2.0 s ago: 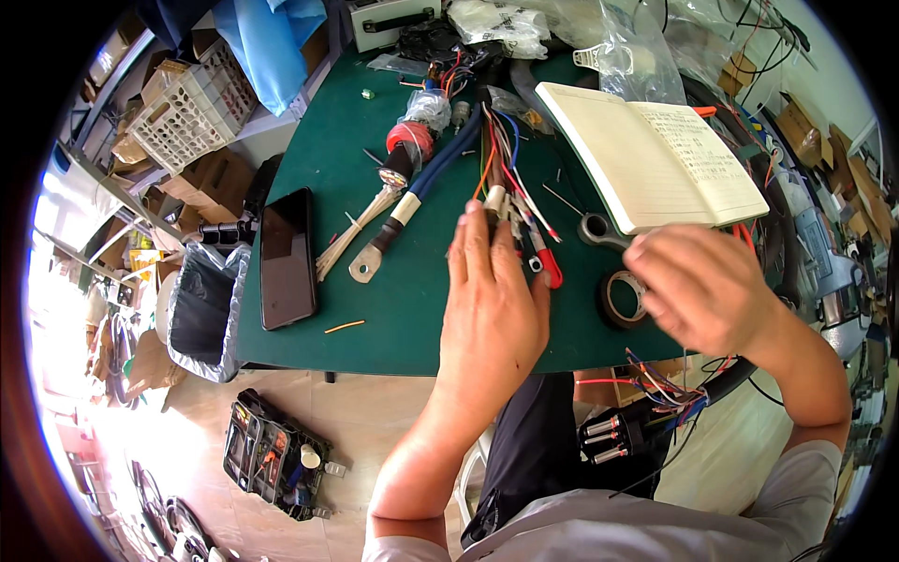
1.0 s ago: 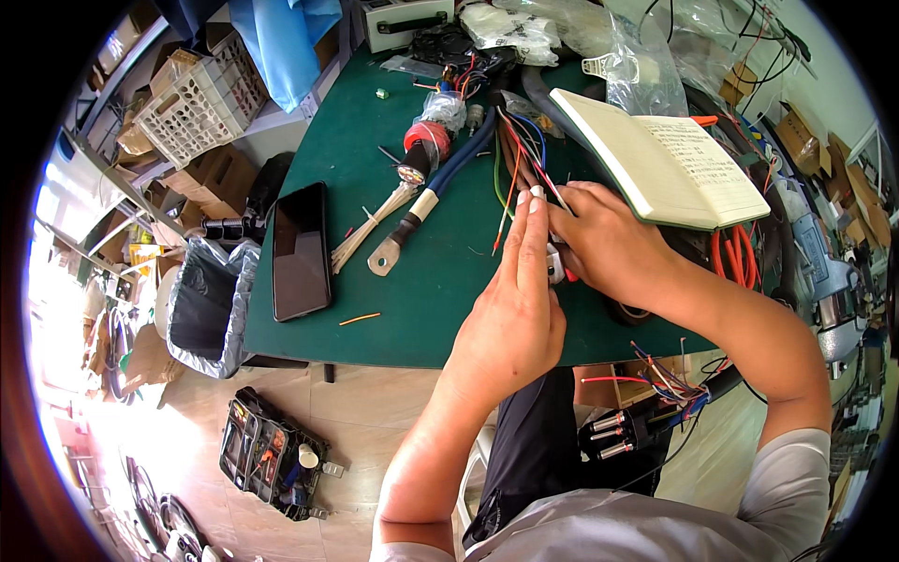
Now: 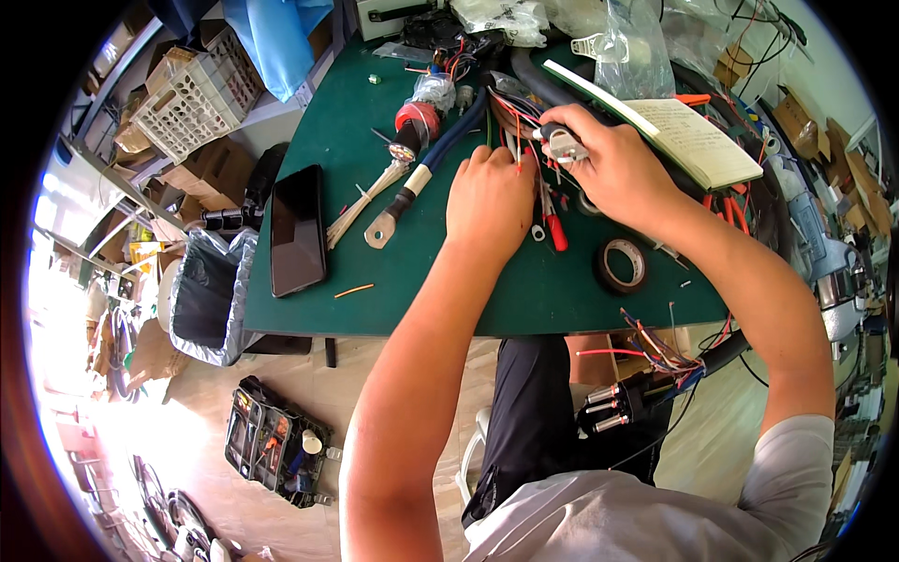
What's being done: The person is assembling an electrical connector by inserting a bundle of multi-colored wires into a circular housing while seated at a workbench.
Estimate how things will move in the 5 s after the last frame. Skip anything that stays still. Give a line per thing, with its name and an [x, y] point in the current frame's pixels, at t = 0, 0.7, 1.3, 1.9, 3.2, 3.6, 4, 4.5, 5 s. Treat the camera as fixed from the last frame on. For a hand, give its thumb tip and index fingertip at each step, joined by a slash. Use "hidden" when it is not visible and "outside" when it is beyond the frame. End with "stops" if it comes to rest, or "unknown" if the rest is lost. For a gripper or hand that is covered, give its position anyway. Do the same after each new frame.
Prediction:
brown cable and wire bunch with metal lug: [545, 132] [553, 163] [539, 172] [528, 175] [505, 167] [505, 167] [505, 167] hidden hidden
left hand: [525, 184]/[523, 171] [463, 166]/[460, 156] [434, 164]/[428, 161] [460, 167]/[459, 174] [458, 267]/[421, 253] [597, 438]/[560, 384] [620, 423]/[586, 368] [609, 427]/[568, 372] [597, 428]/[561, 376]
right hand: [560, 152]/[552, 123] [588, 187]/[561, 153] [571, 204]/[553, 180] [557, 200]/[532, 169] [681, 436]/[672, 430] [648, 437]/[639, 434] [679, 405]/[668, 397] [664, 388]/[646, 382] [662, 388]/[652, 379]

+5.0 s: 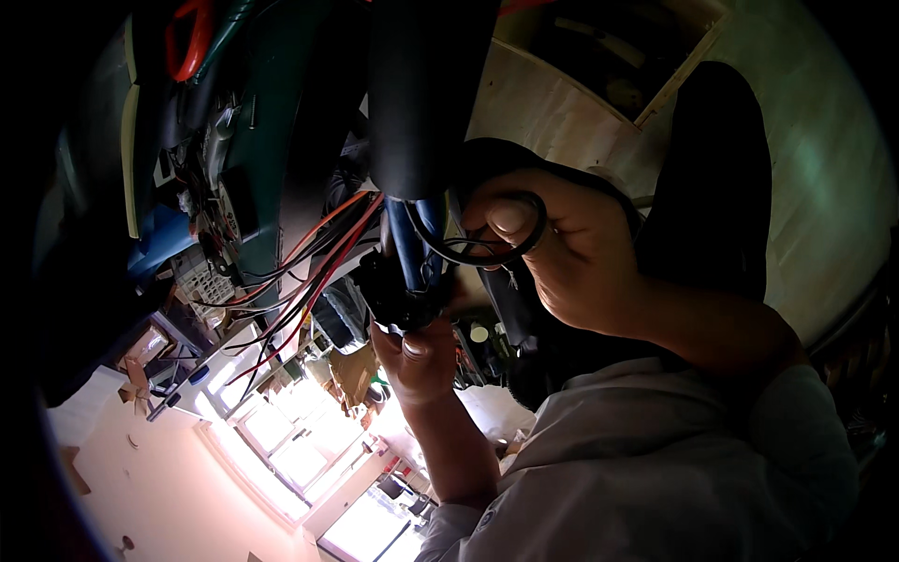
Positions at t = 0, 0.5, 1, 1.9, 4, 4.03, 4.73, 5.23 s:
black pin connector with multi-colored wire cable: [402, 292] [405, 291] [407, 291] [420, 297] [429, 293] [431, 270] [425, 274] [443, 250]
left hand: [407, 342]/[396, 264] [415, 309]/[392, 269] [457, 319]/[356, 276] [440, 309]/[338, 269] [484, 276]/[457, 263] [480, 259]/[457, 246] [426, 305]/[426, 280] [465, 304]/[445, 266]
right hand: [494, 210]/[461, 206] [506, 206]/[476, 196] [496, 216]/[483, 211] [474, 242]/[456, 216] [521, 258]/[516, 237] [522, 258]/[516, 237] [502, 242]/[498, 230] [509, 232]/[515, 223]

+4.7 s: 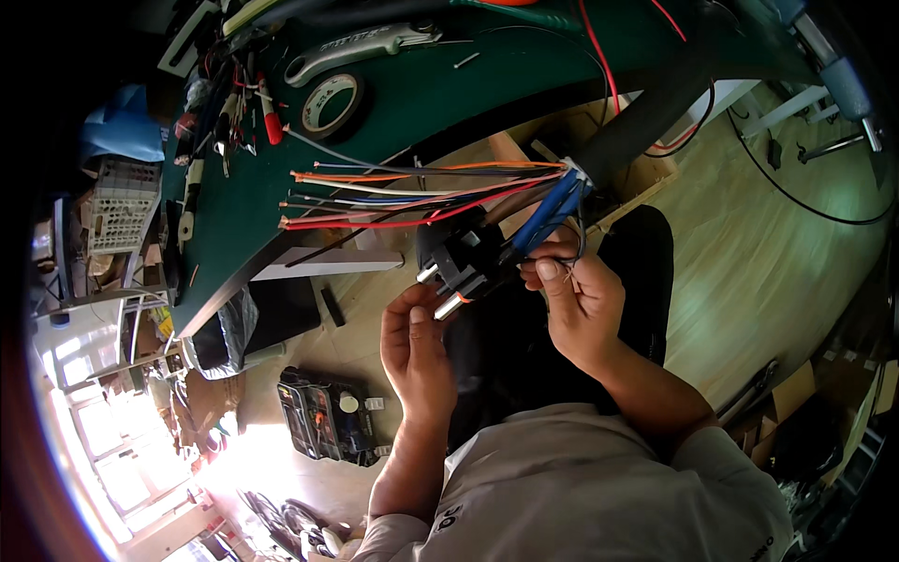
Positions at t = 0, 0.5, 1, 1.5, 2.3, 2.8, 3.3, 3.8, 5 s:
black pin connector with multi-colored wire cable: [471, 263] [507, 244] [524, 241] [509, 250] [517, 252] [517, 253] [519, 250] [513, 269] [668, 328]
left hand: [418, 308]/[420, 287] [466, 311]/[448, 279] [484, 299]/[489, 290] [461, 298]/[472, 284] [457, 301]/[471, 299] [465, 291]/[477, 288] [460, 291]/[481, 288] [444, 332]/[467, 312] [542, 475]/[512, 429]
right hand: [545, 256]/[534, 250] [551, 250]/[543, 251] [572, 248]/[564, 240] [558, 282]/[553, 226] [582, 238]/[548, 224] [578, 234]/[541, 224] [583, 230]/[543, 216] [611, 243]/[539, 212] [804, 278]/[639, 204]

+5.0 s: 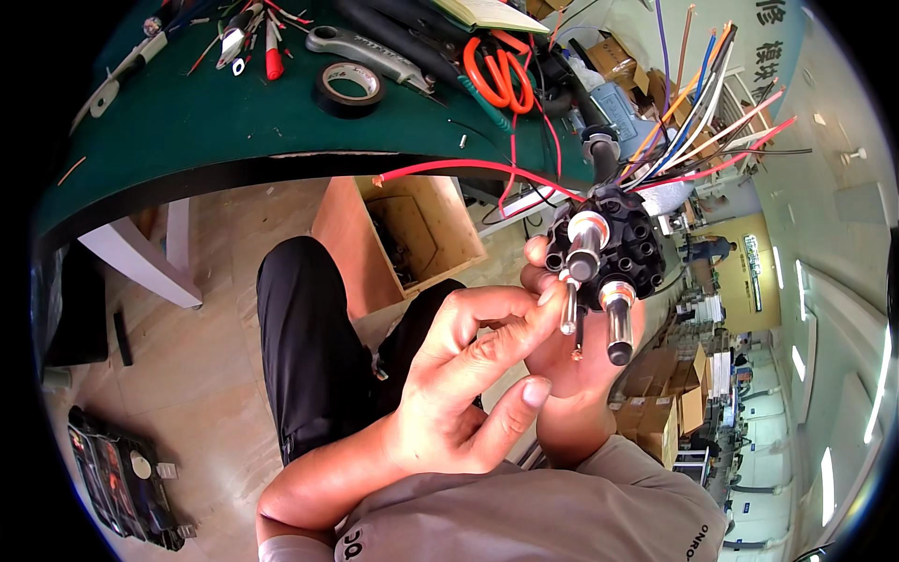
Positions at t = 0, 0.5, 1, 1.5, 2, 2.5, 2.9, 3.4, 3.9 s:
black pin connector with multi-colored wire cable: [604, 249] [600, 270] [687, 254] [708, 242] [745, 188] [767, 181] [761, 184] [652, 186] [425, 243]
left hand: [538, 376]/[555, 300] [529, 384]/[547, 319] [597, 365]/[672, 314] [619, 345]/[681, 305] [688, 214]/[734, 175] [723, 203]/[755, 147] [759, 201]/[783, 127] [616, 215]/[600, 94] [398, 306]/[372, 293]
right hand: [636, 249]/[576, 214] [637, 265]/[574, 225] [709, 290]/[639, 215] [712, 272]/[646, 205] [736, 223]/[747, 210] [733, 227]/[705, 191] [674, 231]/[784, 218] [554, 202]/[679, 147] [422, 245]/[458, 200]

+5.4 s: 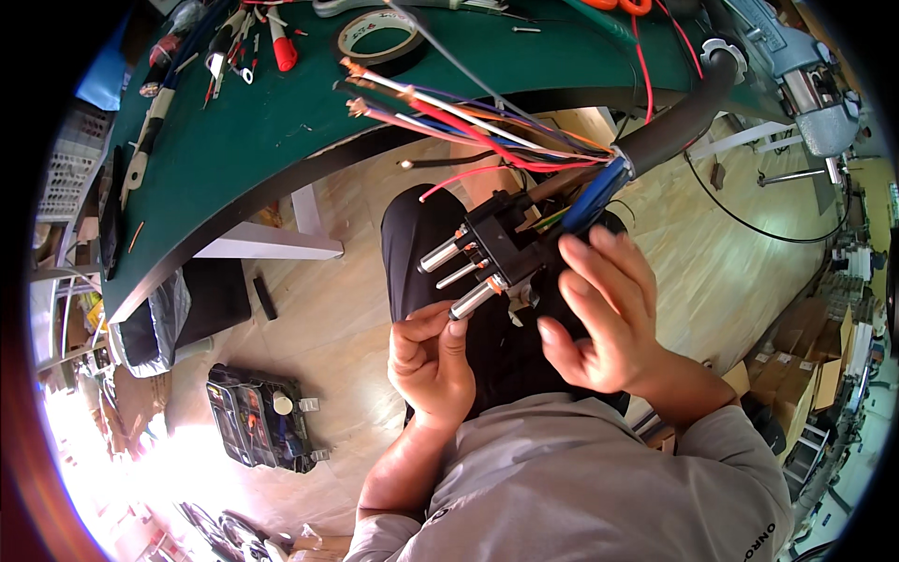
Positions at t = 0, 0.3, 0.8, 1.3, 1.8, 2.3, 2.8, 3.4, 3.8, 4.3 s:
black pin connector with multi-colored wire cable: [506, 242] [488, 244] [478, 246] [496, 239] [506, 232] [505, 234] stops
left hand: [457, 319]/[443, 323] [452, 318]/[437, 324] [446, 316]/[432, 326] [456, 312]/[446, 314] [460, 305]/[454, 307] unknown
right hand: [558, 311]/[558, 266] [566, 304]/[563, 283] [552, 267]/[542, 251] [542, 254]/[535, 241] [545, 249]/[534, 240] unknown

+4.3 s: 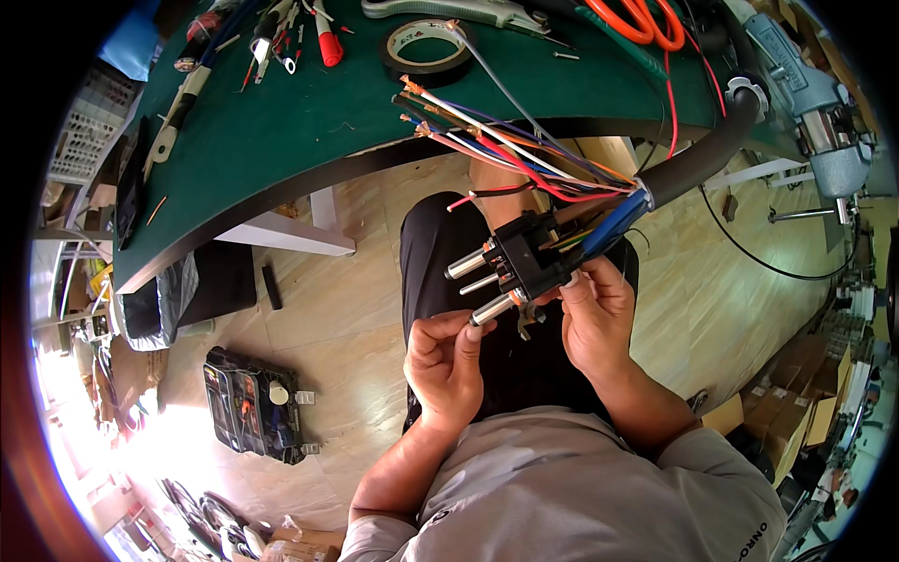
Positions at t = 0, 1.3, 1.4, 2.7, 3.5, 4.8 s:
black pin connector with multi-colored wire cable: [528, 256] [514, 257] [513, 257] [525, 258] [523, 258] [506, 262]
left hand: [474, 326]/[465, 325] [467, 317]/[457, 317] [467, 317]/[457, 317] [475, 322]/[466, 319] [466, 315]/[465, 315] [450, 321]/[456, 328]
right hand: [569, 273]/[557, 264] [560, 275]/[546, 264] [560, 275]/[546, 264] [567, 262]/[547, 252] [566, 262]/[546, 253] [549, 272]/[541, 278]

